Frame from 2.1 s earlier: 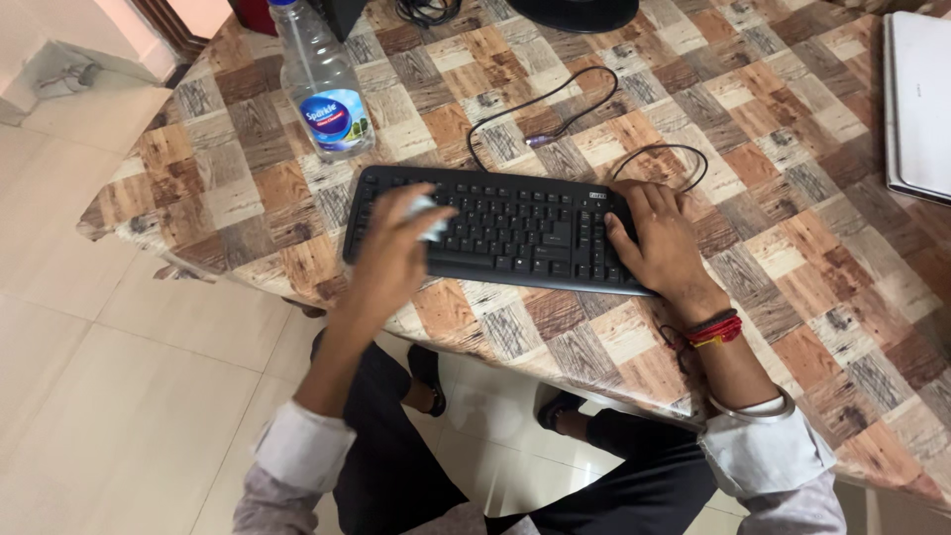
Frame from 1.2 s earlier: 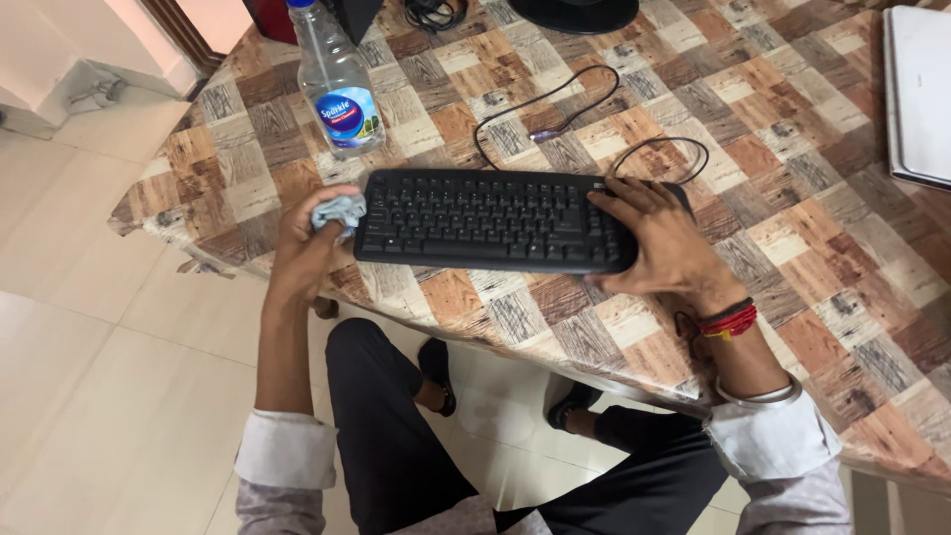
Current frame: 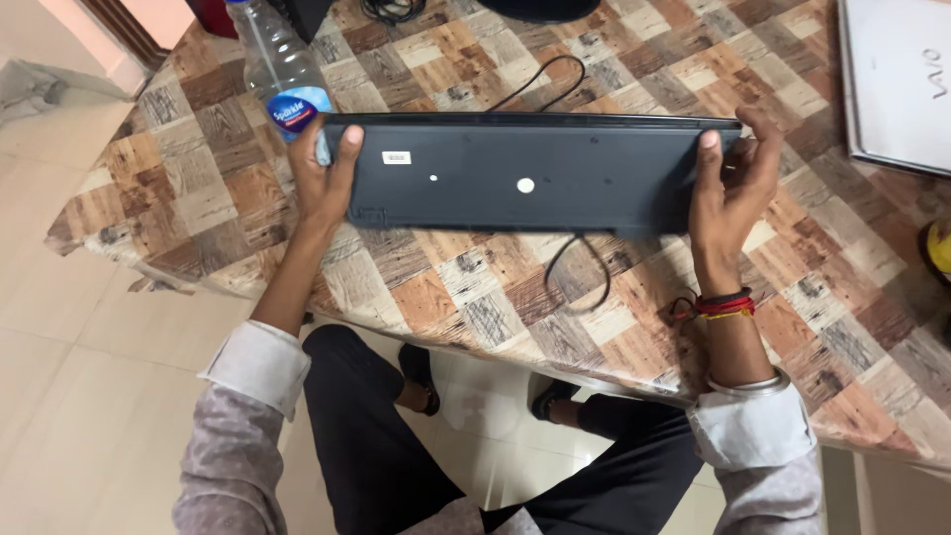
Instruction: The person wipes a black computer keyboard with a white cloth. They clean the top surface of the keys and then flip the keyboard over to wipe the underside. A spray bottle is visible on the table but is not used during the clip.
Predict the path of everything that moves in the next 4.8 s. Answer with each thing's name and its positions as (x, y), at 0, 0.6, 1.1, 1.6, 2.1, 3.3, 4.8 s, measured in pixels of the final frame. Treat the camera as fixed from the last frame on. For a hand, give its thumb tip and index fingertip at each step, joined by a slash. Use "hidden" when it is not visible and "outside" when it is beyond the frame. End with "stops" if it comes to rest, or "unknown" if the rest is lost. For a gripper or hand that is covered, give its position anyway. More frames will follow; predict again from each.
black computer keyboard: (528, 175) (525, 231) (524, 245) (516, 238) (519, 239) (504, 235) (500, 233)
white cloth: (322, 146) (356, 169) (431, 195) (541, 215) (645, 182) (521, 233) (574, 268)
left hand: (359, 134)/(354, 133) (378, 159)/(365, 155) (443, 194)/(434, 157) (545, 189)/(551, 178) (560, 205)/(566, 187) (530, 192)/(538, 179) (532, 194)/(533, 184)
right hand: (715, 141)/(738, 123) (670, 190)/(680, 211) (654, 203)/(671, 218) (590, 202)/(591, 183) (639, 184)/(643, 163) (550, 263)/(510, 237) (574, 310)/(554, 270)

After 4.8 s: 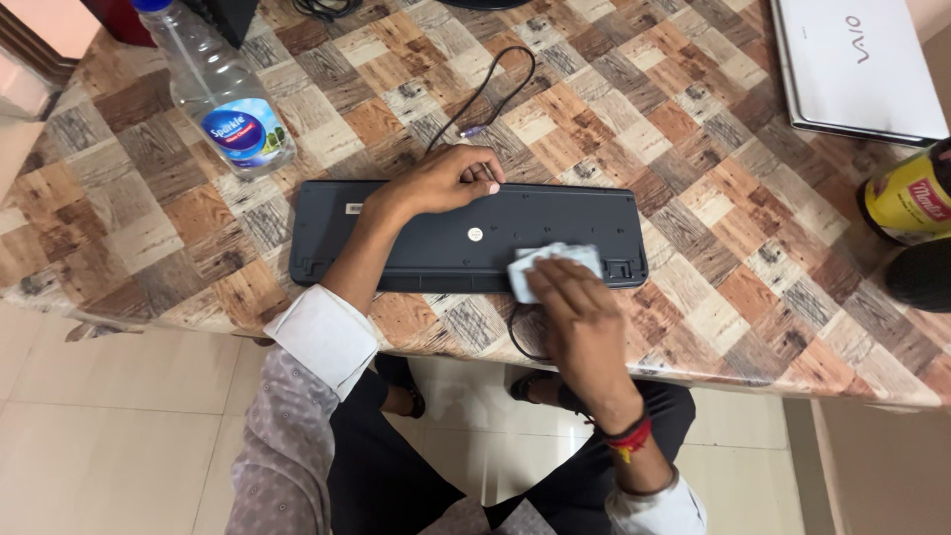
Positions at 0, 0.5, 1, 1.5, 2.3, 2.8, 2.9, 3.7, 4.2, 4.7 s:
white cloth: (553, 269) (631, 239) (616, 210) (558, 206) (495, 218) (616, 194) (576, 189) (564, 205) (620, 251) (538, 284)
left hand: (498, 193)/(497, 182) (496, 191)/(493, 182) (495, 193)/(493, 182) (495, 192)/(492, 183) (486, 179)/(491, 173) (490, 184)/(486, 181) (488, 182)/(488, 180) (481, 175)/(478, 177) stops
right hand: (557, 310)/(533, 274) (636, 265)/(614, 236) (638, 229)/(602, 204) (580, 231)/(547, 210) (525, 251)/(480, 224) (624, 218)/(601, 188) (588, 212)/(558, 184) (575, 236)/(544, 200) (624, 301)/(611, 253) (553, 320)/(521, 290)

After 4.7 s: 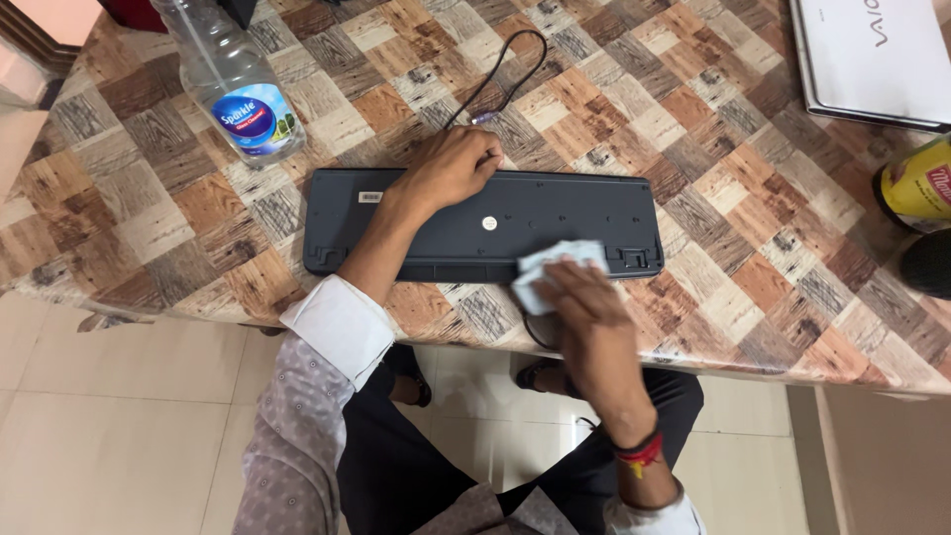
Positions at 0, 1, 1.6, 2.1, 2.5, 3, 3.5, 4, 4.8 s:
white cloth: (557, 273) (549, 285) (391, 284) (532, 280) (355, 287) (552, 285) (358, 286) (524, 282) (454, 237)
left hand: (494, 162)/(491, 165) (493, 162)/(491, 163) (481, 168)/(488, 159) (393, 194)/(407, 170) (324, 228)/(360, 206) (325, 236)/(366, 212) (329, 228)/(359, 208) (335, 228)/(361, 212) (380, 257)/(385, 225)
right hand: (572, 311)/(541, 280) (561, 316)/(545, 275) (410, 323)/(382, 282) (541, 307)/(519, 272) (385, 313)/(351, 283) (575, 314)/(547, 279) (388, 313)/(350, 283) (538, 309)/(516, 276) (505, 244)/(494, 201)

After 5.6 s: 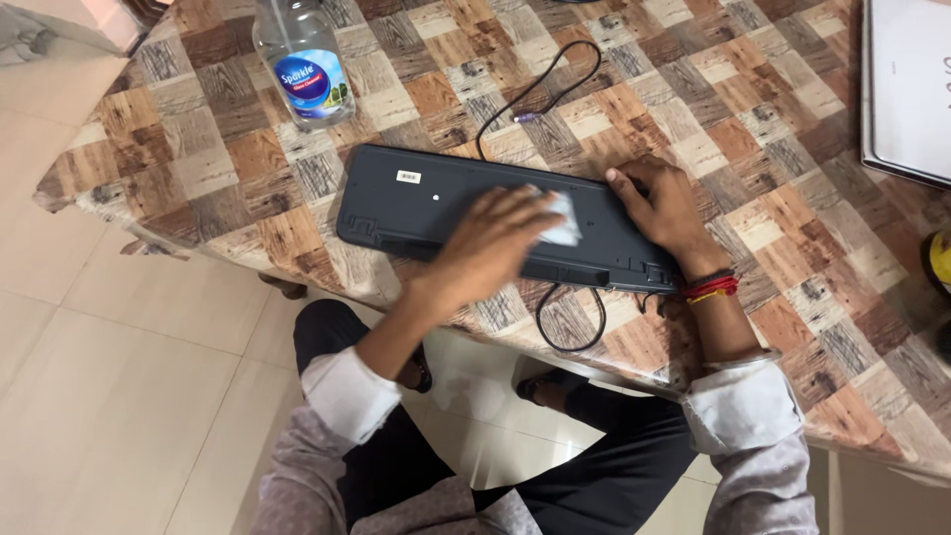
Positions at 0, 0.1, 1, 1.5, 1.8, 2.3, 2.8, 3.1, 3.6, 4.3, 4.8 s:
white cloth: (551, 217) (500, 193) (496, 182) (409, 168) (506, 197) (377, 150) (521, 196) (359, 161) (530, 225) (464, 217) (379, 212)
left hand: (511, 242)/(560, 219) (474, 219)/(504, 198) (484, 201)/(504, 171) (428, 192)/(445, 162) (513, 225)/(547, 198) (366, 176)/(387, 141) (491, 221)/(534, 209) (352, 181)/(379, 152) (504, 258)/(546, 238) (455, 262)/(480, 229) (381, 259)/(393, 210)

